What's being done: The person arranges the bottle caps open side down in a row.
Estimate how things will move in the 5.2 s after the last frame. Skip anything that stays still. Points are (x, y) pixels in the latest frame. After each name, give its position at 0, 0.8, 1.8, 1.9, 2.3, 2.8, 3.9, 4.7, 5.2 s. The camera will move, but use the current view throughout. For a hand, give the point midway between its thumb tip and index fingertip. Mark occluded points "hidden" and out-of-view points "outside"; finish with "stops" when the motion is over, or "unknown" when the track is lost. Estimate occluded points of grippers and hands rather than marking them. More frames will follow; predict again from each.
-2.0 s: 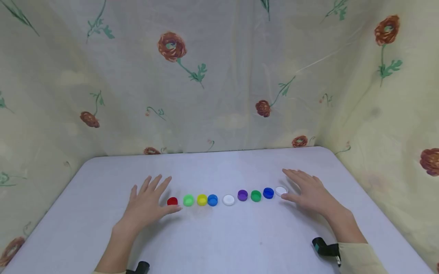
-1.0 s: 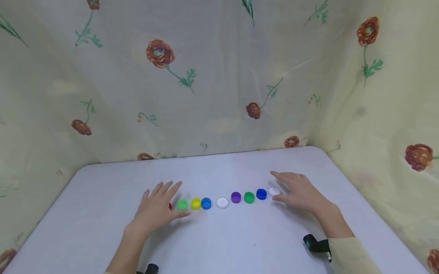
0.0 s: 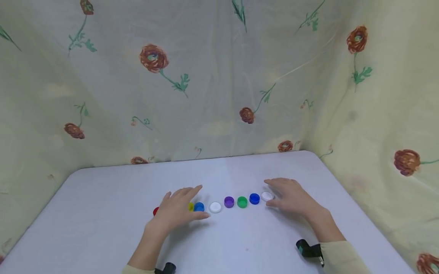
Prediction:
left hand: (211, 195) (228, 195) (239, 195) (241, 195) (246, 195) (254, 194) (260, 190) stops

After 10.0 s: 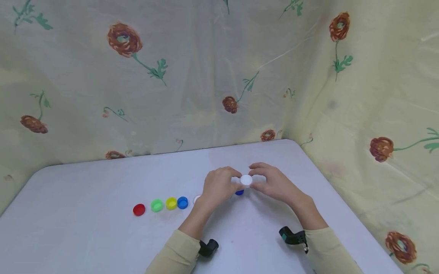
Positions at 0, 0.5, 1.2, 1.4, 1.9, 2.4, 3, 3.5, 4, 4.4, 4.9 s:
white bottle cap: (246, 180) (251, 181) (251, 187) (252, 187) (251, 186) (251, 186) hidden hidden hidden hidden hidden
dark blue bottle cap: (239, 191) (239, 191) (239, 191) (239, 191) (239, 191) (239, 191) (238, 189) (237, 184) (239, 180) stops
right hand: (253, 178) (258, 178) (259, 183) (259, 184) (258, 181) (248, 181) (244, 185) (244, 181) (243, 178) stops

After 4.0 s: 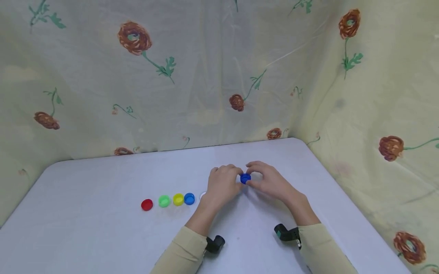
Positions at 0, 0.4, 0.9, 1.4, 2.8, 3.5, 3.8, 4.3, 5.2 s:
left hand: (246, 175) (248, 175) (247, 176) (246, 177) (248, 174) (244, 175) (245, 176) (245, 178) (245, 184)

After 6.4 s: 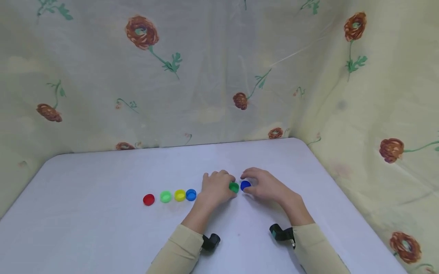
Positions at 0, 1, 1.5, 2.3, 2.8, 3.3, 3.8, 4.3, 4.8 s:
dark green bottle cap: (234, 187) (234, 186) (235, 183) (233, 181) stops

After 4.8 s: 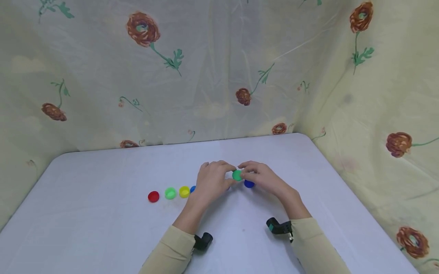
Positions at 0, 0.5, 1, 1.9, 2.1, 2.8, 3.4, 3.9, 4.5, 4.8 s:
left hand: (241, 173) (239, 174) (238, 176) (238, 180) (238, 181) (235, 180) (227, 181) (225, 182) (226, 177) (228, 177)
right hand: (243, 173) (242, 173) (242, 176) (242, 180) (242, 181) (239, 180) (232, 181) (230, 182) (230, 176) (230, 176)

